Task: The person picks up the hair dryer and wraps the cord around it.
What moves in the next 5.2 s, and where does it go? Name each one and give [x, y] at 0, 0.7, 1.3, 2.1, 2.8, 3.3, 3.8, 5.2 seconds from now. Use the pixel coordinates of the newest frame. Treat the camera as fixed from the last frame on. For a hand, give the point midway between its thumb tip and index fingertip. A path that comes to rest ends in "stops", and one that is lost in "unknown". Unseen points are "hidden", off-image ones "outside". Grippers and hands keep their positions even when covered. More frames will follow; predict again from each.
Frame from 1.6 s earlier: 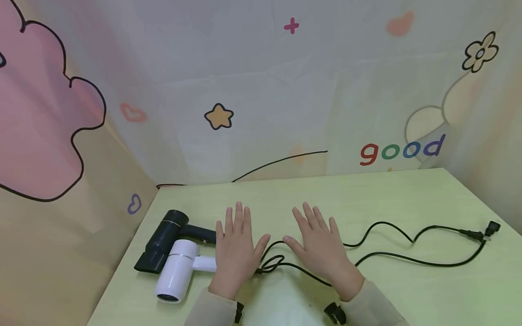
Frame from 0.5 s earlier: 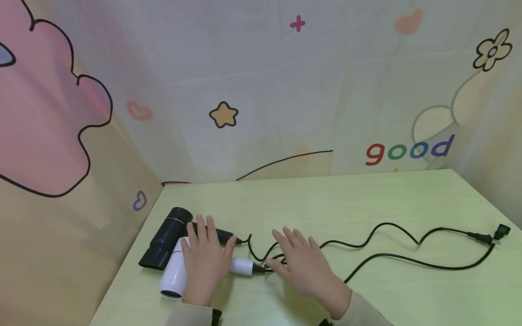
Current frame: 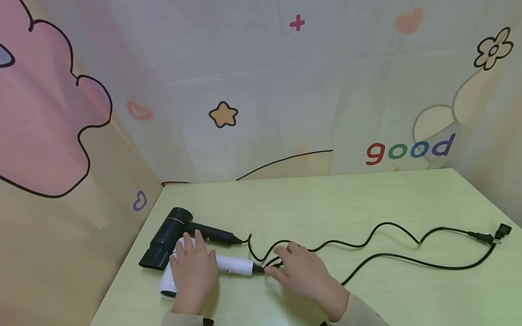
white hair dryer with black cord: [194, 263] [198, 260] [202, 264] [216, 246] [256, 238] [259, 233] [260, 231] [260, 249]
left hand: [212, 235] [195, 246] [199, 258] [208, 239] [246, 228] [250, 223] [252, 223] [256, 236]
right hand: [273, 254] [284, 269] [296, 261] [311, 243] [320, 208] [296, 246] [283, 263] unknown

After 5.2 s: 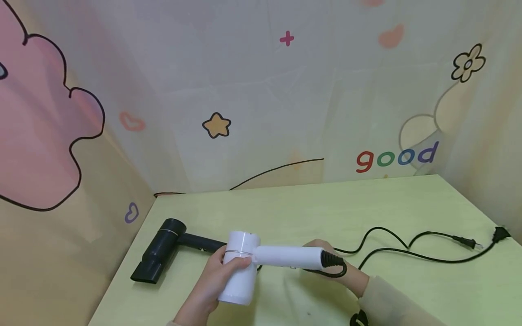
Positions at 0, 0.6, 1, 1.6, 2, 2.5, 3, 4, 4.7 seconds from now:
white hair dryer with black cord: [254, 257] [254, 274] [252, 277] [252, 279] [249, 274] [241, 264] [231, 254] [217, 241] [216, 239]
left hand: [250, 246] [250, 255] [249, 259] [247, 260] [245, 257] [237, 248] [228, 242] [213, 233] [212, 231]

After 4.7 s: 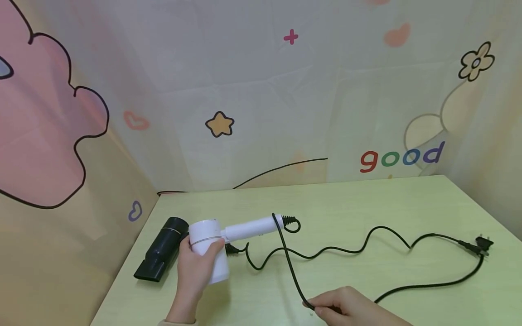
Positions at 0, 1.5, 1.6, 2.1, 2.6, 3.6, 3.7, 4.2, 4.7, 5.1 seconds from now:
white hair dryer with black cord: [219, 238] [235, 253] [236, 254] [241, 263] [243, 265] [242, 267] [242, 267] [241, 264] [237, 261] [236, 257]
left hand: [214, 230] [234, 243] [235, 244] [240, 247] [241, 249] [241, 251] [241, 250] [237, 247] [236, 245] [234, 242]
right hand: [309, 298] [315, 263] [314, 261] [313, 247] [317, 236] [323, 229] [323, 229] [320, 236] [316, 244] [314, 247]

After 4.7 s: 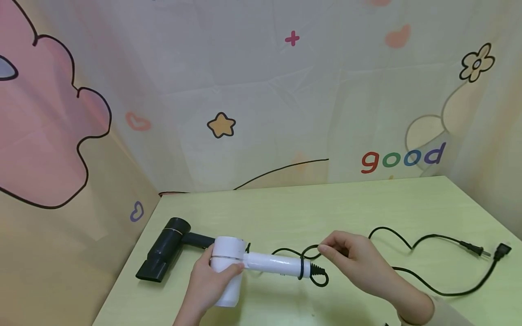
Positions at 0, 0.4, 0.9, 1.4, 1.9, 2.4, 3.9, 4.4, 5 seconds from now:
white hair dryer with black cord: [239, 262] [238, 257] [234, 252] [233, 249] [231, 247] [231, 248] [245, 258] [247, 265] [248, 267]
left hand: [237, 246] [236, 243] [231, 239] [229, 237] [227, 236] [227, 237] [244, 245] [246, 249] [246, 249]
right hand: [317, 245] [316, 247] [313, 248] [314, 257] [312, 264] [307, 268] [310, 263] [310, 254] [310, 252]

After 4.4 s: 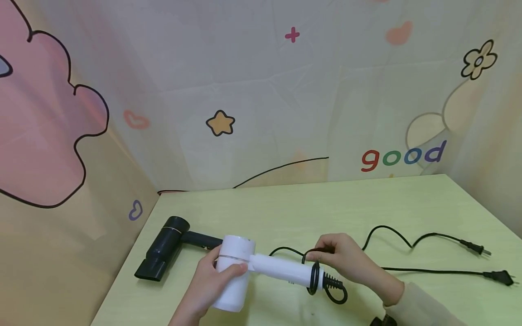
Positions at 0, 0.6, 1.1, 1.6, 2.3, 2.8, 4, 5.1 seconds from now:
white hair dryer with black cord: [246, 264] [247, 266] [243, 261] [236, 251] [229, 244] [227, 243] [231, 246] [237, 253]
left hand: [246, 248] [245, 248] [241, 243] [231, 236] [224, 231] [222, 230] [229, 234] [236, 239]
right hand: [310, 253] [310, 251] [311, 253] [309, 254] [309, 264] [302, 270] [299, 264] [315, 257]

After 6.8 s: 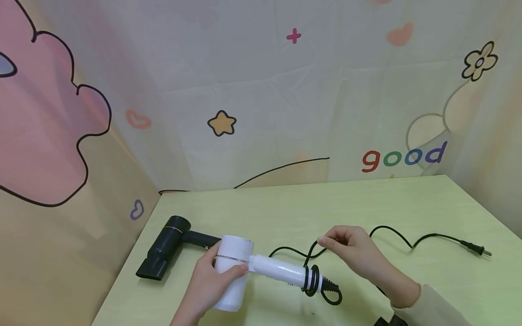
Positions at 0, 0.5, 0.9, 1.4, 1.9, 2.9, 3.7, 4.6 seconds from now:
white hair dryer with black cord: [245, 264] [243, 262] [239, 257] [233, 250] [227, 245] [225, 244] [229, 247] [240, 259]
left hand: [245, 245] [241, 242] [237, 240] [227, 235] [223, 233] [221, 232] [225, 235] [239, 243]
right hand: [318, 239] [312, 249] [311, 255] [315, 261] [314, 275] [304, 291] [302, 279] [312, 268]

